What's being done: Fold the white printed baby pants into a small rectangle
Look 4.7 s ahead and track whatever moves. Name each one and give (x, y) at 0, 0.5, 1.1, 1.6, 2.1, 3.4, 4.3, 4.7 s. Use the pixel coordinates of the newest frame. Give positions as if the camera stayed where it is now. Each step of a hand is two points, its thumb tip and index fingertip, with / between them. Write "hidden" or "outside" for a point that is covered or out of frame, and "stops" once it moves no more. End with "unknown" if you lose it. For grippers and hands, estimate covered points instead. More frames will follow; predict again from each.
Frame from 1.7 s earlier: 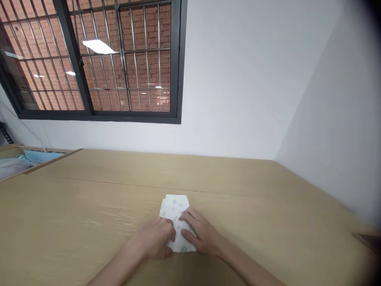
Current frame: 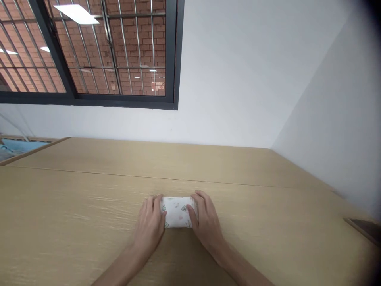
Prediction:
white printed baby pants: (179, 212) (175, 210) (176, 209) (178, 210) (180, 209) (172, 198) stops
left hand: (161, 211)/(164, 199) (173, 225)/(175, 201) (179, 232)/(174, 204) (174, 229)/(173, 207) (171, 227)/(173, 207) (168, 207)/(167, 203) (187, 225)/(180, 205) (163, 199)/(160, 201)
right hand: (189, 207)/(189, 197) (180, 222)/(176, 201) (186, 227)/(182, 202) (192, 221)/(184, 200) (189, 219)/(184, 200) (177, 181)/(178, 175) (173, 191)/(170, 179) (182, 182)/(180, 175)

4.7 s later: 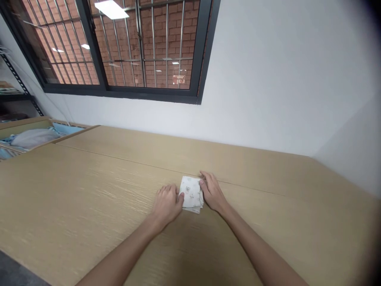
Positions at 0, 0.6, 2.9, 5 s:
white printed baby pants: (191, 194) (193, 192) outside (192, 223)
left hand: (181, 193)/(178, 195) (184, 196)/(182, 197) (104, 208)/(107, 199) outside
right hand: (202, 180)/(199, 172) (197, 185)/(198, 184) (216, 242)/(211, 237) (222, 175)/(222, 172)

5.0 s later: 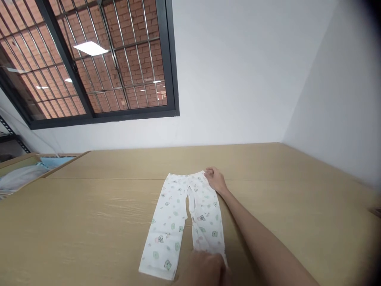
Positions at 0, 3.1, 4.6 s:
white printed baby pants: (185, 222) (178, 228) (174, 237)
right hand: (206, 174)/(206, 171) (170, 193)/(165, 181) (202, 275)/(188, 273)

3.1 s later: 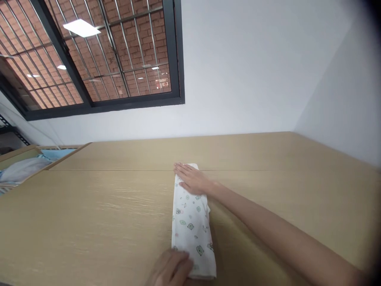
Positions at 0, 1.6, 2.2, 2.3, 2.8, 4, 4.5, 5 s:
white printed baby pants: (192, 220) (197, 233) (194, 204) (194, 205) (194, 203) (195, 203) (193, 190) (191, 187)
right hand: (180, 184)/(174, 172) (228, 272)/(213, 271) (198, 178)/(192, 176) (198, 178)/(192, 175) (182, 235)/(166, 225) (213, 238)/(201, 203) (202, 183)/(202, 188) (202, 178)/(201, 171)

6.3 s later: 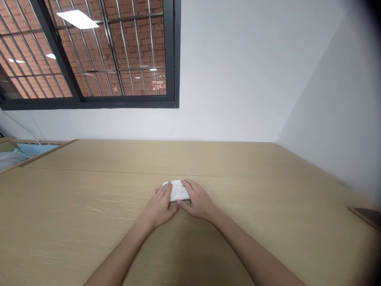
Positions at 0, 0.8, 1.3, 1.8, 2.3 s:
white printed baby pants: (177, 191) (180, 198) (183, 202) (179, 200) (182, 202)
left hand: (178, 205)/(174, 185) (175, 198)/(171, 186) (179, 210)/(178, 203) (193, 236)/(190, 216) (175, 202)/(175, 205)
right hand: (179, 201)/(179, 182) (187, 183)/(189, 178) (187, 187)/(181, 176) (180, 204)/(170, 194) (185, 193)/(183, 178)

